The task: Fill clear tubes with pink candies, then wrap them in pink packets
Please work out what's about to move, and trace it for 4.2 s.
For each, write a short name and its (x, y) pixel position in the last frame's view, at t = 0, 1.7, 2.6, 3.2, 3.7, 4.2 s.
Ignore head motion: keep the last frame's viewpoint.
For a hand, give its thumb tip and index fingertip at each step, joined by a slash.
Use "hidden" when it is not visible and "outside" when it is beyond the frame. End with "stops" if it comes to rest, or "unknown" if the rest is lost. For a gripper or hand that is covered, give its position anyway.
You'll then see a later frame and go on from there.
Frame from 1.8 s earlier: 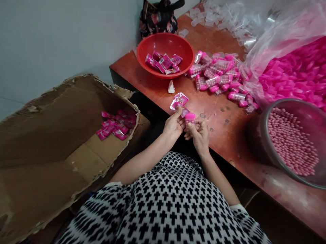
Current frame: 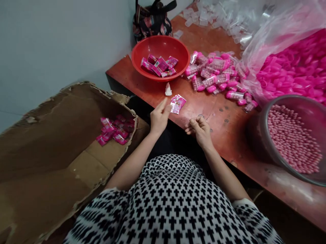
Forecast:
pink-capped candy tube: (235, 96) hidden (185, 125) (186, 125) (186, 125) (189, 124)
pink packet sleeve: hidden (171, 114) (176, 114) (177, 114) (181, 111) (186, 111)
left hand: (170, 104)/(168, 99) (170, 110)/(171, 113) (175, 110)/(176, 113) (176, 109)/(176, 113) (185, 113)/(183, 115) (191, 119)/(187, 124)

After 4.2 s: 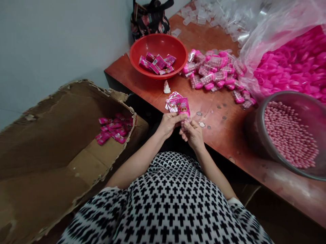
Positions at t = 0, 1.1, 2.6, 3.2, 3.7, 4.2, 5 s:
pink-capped candy tube: hidden hidden (241, 96) (226, 97) (184, 118) (184, 117) (148, 108)
pink packet sleeve: hidden hidden (174, 107) (169, 111) (172, 109) (178, 106) (144, 106)
left hand: (188, 115)/(185, 120) (177, 108)/(176, 103) (170, 108)/(172, 109) (170, 106)/(168, 110) (172, 104)/(173, 108) (184, 109)/(181, 113) (146, 110)/(156, 112)
right hand: (184, 121)/(184, 125) (186, 112)/(186, 116) (233, 92)/(243, 92) (224, 103)/(224, 103) (184, 123)/(186, 124) (184, 123)/(186, 124) (183, 119)/(184, 120)

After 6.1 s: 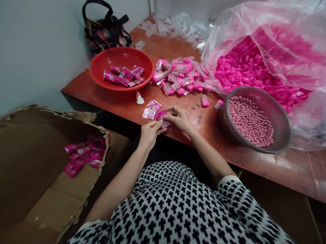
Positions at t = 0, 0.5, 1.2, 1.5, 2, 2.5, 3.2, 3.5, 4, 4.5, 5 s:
pink-capped candy tube: (204, 100) (194, 104) (160, 128) (160, 127) (159, 126) (155, 127) hidden hidden hidden hidden hidden
pink packet sleeve: (162, 119) (156, 126) (152, 123) (152, 120) (154, 117) (150, 121) hidden hidden hidden hidden hidden
pink-capped candy tube: (219, 104) (219, 104) (219, 104) (219, 104) (219, 104) (219, 104) (219, 104) (219, 104) (219, 104) (218, 104) (190, 107)
pink packet sleeve: hidden hidden hidden hidden hidden hidden hidden hidden (159, 119) (157, 126) (150, 125)
left hand: (163, 121)/(163, 122) (157, 121)/(156, 125) (150, 118)/(151, 123) (155, 121)/(155, 120) (159, 123)/(160, 127) (156, 126)/(158, 129) (150, 114)/(147, 107) (152, 112)/(154, 110) (159, 121)/(161, 122) (160, 124)/(158, 128) (150, 122)/(149, 123)
right hand: (164, 115)/(165, 112) (198, 103)/(196, 101) (161, 134)/(161, 135) (161, 134)/(160, 135) (162, 132)/(160, 134) (162, 133)/(165, 128) (162, 124)/(164, 127) (162, 117)/(164, 120) (157, 118)/(157, 109) (209, 104)/(211, 101) (189, 109)/(193, 107)

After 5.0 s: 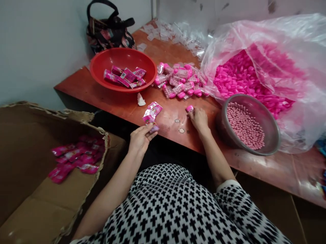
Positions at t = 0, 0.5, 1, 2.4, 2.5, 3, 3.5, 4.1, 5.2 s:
pink-capped candy tube: (191, 111) (172, 133) (166, 132) (150, 129) (98, 133) hidden hidden hidden hidden
pink packet sleeve: (152, 127) (156, 123) (160, 121) (145, 124) (90, 128) hidden hidden hidden hidden
pink packet sleeve: hidden hidden hidden hidden hidden hidden (160, 116) (149, 123) (149, 126)
left hand: (152, 124)/(151, 125) (155, 119)/(155, 122) (160, 119)/(158, 124) (149, 133)/(152, 134) (97, 139)/(120, 129) (155, 112)/(156, 109) (161, 118)/(159, 114) (151, 125)/(149, 126) (148, 125)/(149, 128)
right hand: (190, 112)/(193, 111) (172, 136)/(174, 132) (167, 135)/(169, 132) (159, 134)/(163, 131) (160, 132)/(163, 131) (167, 121)/(169, 124) (163, 115)/(168, 108) (162, 106)/(164, 99) (162, 119)/(164, 117)

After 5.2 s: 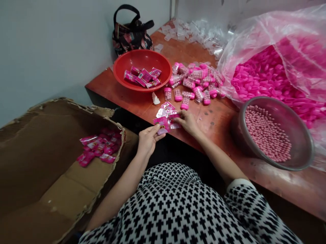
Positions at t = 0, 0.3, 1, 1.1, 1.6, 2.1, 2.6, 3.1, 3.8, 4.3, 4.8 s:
pink-capped candy tube: (185, 103) (185, 104) (178, 131) (177, 133) (178, 131) (179, 127) hidden hidden (176, 128) (177, 131) (179, 133)
pink packet sleeve: (161, 125) (159, 125) (166, 121) (168, 121) (174, 119) (176, 118) (176, 118) (174, 129) (171, 121) (172, 120) (175, 122)
left hand: (160, 124)/(161, 126) (159, 124)/(159, 127) (164, 117)/(165, 121) (166, 117)/(167, 121) (179, 122)/(177, 123) (181, 124)/(179, 128) (182, 126)/(180, 129) (181, 129)/(178, 134) (174, 122)/(175, 126) (178, 126)/(178, 128) (180, 130)/(179, 136)
right hand: (174, 119)/(176, 116) (184, 104)/(179, 100) (178, 138)/(182, 134) (177, 138)/(181, 134) (178, 136)/(181, 134) (179, 134)/(181, 133) (170, 140)/(175, 124) (170, 133)/(171, 129) (178, 137)/(181, 136) (178, 141)/(181, 141) (180, 141)/(183, 142)

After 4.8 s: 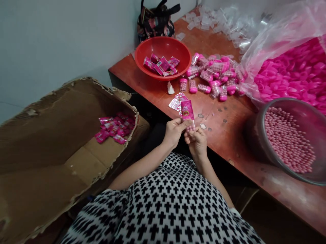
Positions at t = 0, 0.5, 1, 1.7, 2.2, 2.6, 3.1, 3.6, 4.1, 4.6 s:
pink-capped candy tube: (190, 122) (190, 121) (154, 112) hidden hidden hidden hidden hidden hidden hidden
pink packet sleeve: (187, 112) (189, 117) (148, 109) hidden hidden hidden hidden hidden hidden hidden
pink-capped candy tube: (183, 85) (183, 85) (183, 85) (183, 85) (183, 85) (183, 85) (182, 83) (190, 90) (186, 117) (187, 114)
pink packet sleeve: hidden hidden hidden hidden (190, 115) (182, 110) (174, 109) (168, 109) (179, 107) (185, 105)
left hand: (192, 119)/(189, 126) (193, 124)/(192, 129) (147, 113)/(157, 114) (184, 115)/(186, 113) (189, 120)/(192, 118) (186, 112)/(187, 116) (177, 110)/(176, 114) (170, 105)/(168, 111) (181, 106)/(179, 111) (191, 112)/(187, 119)
right hand: (189, 131)/(192, 133) (190, 129)/(193, 132) (179, 126)/(182, 123) (193, 112)/(193, 114) (193, 109)/(192, 109) (185, 109)/(187, 105) (177, 86)/(182, 87) (188, 89)/(187, 96) (186, 119)/(185, 123) (188, 118)/(186, 123)

